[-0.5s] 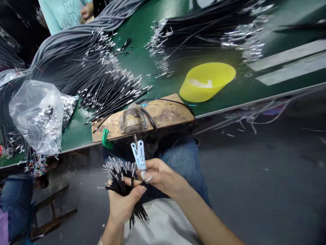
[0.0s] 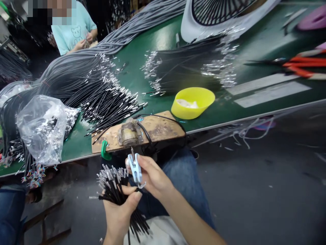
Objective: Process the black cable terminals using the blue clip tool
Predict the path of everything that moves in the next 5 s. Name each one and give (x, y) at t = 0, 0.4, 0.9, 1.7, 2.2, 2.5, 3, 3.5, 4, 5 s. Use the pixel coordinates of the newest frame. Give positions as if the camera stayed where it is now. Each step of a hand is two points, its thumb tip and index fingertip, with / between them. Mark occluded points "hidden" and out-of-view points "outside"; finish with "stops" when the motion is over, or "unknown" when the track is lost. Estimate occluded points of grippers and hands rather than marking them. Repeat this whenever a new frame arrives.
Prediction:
bundle of black cables with silver terminals: (118, 196) (120, 201) (119, 204) (123, 208) (123, 206) (119, 201) (116, 200) (121, 200) (111, 200) (124, 209)
left hand: (137, 189)/(136, 190) (138, 197)/(135, 198) (135, 196)/(134, 192) (132, 195)/(140, 207) (136, 195)/(138, 213) (138, 196)/(137, 196) (129, 190)/(131, 204) (132, 191)/(136, 196) (131, 193)/(130, 191) (139, 202)/(139, 202)
right hand: (135, 155)/(128, 168) (146, 165)/(141, 174) (139, 181)/(143, 190) (138, 179)/(136, 185) (141, 188)/(138, 195) (137, 187)/(135, 188) (139, 179)/(137, 175) (136, 188)/(136, 194) (134, 152)/(132, 162) (129, 188)/(130, 202)

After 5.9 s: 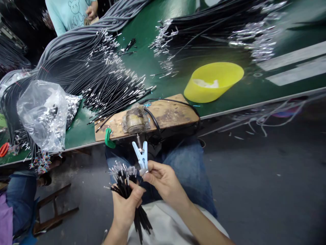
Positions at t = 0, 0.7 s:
left hand: (139, 183)/(141, 194) (144, 183)/(145, 186)

